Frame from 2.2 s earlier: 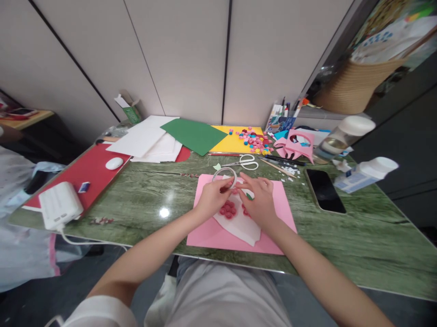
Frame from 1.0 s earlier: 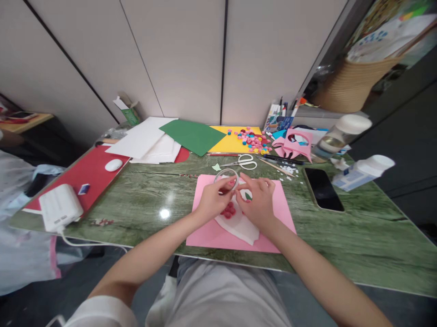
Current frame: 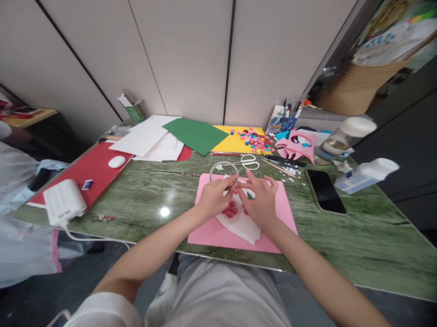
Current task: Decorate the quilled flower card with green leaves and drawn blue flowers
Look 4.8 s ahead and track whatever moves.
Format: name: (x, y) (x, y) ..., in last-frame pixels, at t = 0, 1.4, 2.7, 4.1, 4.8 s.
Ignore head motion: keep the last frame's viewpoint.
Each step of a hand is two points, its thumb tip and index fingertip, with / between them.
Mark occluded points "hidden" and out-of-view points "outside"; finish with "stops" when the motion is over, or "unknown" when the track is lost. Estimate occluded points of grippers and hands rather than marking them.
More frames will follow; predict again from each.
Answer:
white tape roll: (224, 174) (223, 167) (197, 165) stops
light green paper leaf: (218, 167) (218, 167) hidden (242, 188) (240, 183)
left hand: (231, 189)/(237, 176) (228, 182)/(229, 169) (219, 173)/(220, 168) (244, 194)/(242, 193) (239, 187)/(241, 185)
right hand: (242, 188)/(248, 170) (257, 175)/(271, 161) (264, 173)/(269, 162) (248, 186)/(261, 160) (249, 186)/(258, 162)

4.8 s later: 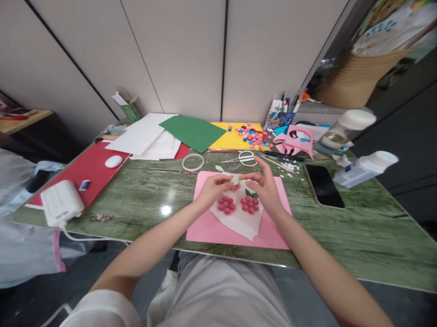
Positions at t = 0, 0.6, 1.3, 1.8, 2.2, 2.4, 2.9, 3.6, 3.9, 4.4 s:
right hand: (246, 182)/(255, 158) (246, 182)/(254, 159) (248, 181)/(253, 161) (248, 181)/(252, 162) stops

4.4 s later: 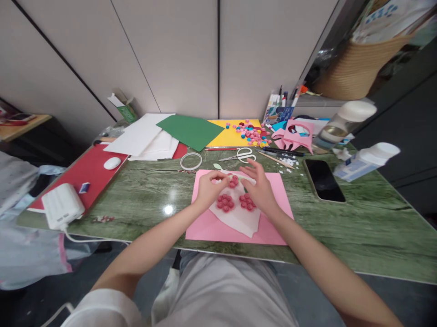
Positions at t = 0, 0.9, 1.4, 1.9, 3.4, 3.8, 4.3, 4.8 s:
right hand: (243, 180)/(247, 161) (239, 180)/(247, 158) (239, 181)/(245, 159) (239, 183)/(243, 158) (239, 181)/(238, 178) (239, 180)/(238, 180) (236, 183)/(237, 182) (237, 183)/(233, 179)

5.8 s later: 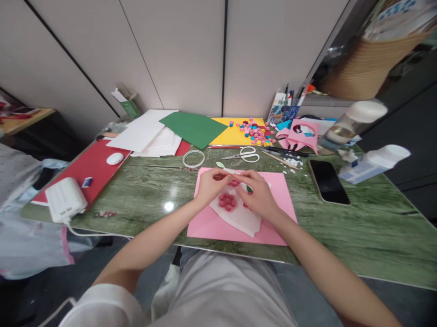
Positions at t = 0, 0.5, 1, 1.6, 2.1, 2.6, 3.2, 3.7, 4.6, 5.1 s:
left hand: (230, 177)/(231, 176) (231, 177)/(232, 177) (230, 178)/(231, 179) (231, 177)/(232, 179) (232, 180)/(230, 182) (234, 180)/(232, 182) (237, 182)/(237, 183) (235, 180)/(231, 177) (231, 178)/(229, 170) (231, 176)/(228, 172)
right hand: (239, 187)/(231, 177) (238, 187)/(231, 177) (239, 186)/(231, 178) (240, 185)/(232, 177) (239, 183)/(234, 178) (242, 180)/(242, 168) (242, 179)/(246, 162) (299, 160)/(310, 145) (278, 165)/(276, 151) (246, 184)/(233, 179)

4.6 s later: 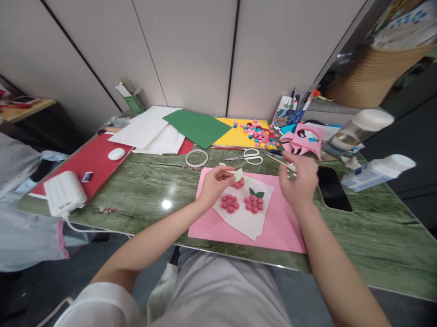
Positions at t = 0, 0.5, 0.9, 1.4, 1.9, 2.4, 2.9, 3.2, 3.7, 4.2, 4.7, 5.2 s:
left hand: (236, 179)/(234, 171) (237, 178)/(232, 173) (235, 178)/(232, 173) (232, 180)/(234, 173) (232, 174)/(233, 169) (232, 175)/(229, 170) (235, 177)/(233, 176) (234, 177)/(233, 178) (230, 179)/(231, 180) stops
right hand: (284, 168)/(283, 155) (251, 186)/(238, 181) (248, 186)/(237, 181) (247, 186)/(237, 184) (248, 184)/(238, 178) (247, 185)/(237, 177) (245, 186)/(236, 174) (245, 187)/(236, 175) (241, 186)/(234, 176) (241, 186)/(235, 177) stops

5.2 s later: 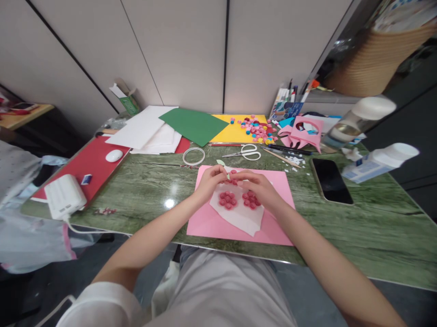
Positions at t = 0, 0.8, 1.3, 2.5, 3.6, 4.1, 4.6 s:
light green paper leaf: (227, 173) (227, 174) (227, 175) (229, 178) (233, 179) stops
right hand: (238, 183)/(231, 178) (238, 184)/(231, 179) (238, 184)/(232, 179) (241, 183)/(234, 179) (241, 181)/(244, 171) (241, 180)/(241, 181) (241, 181)/(240, 184)

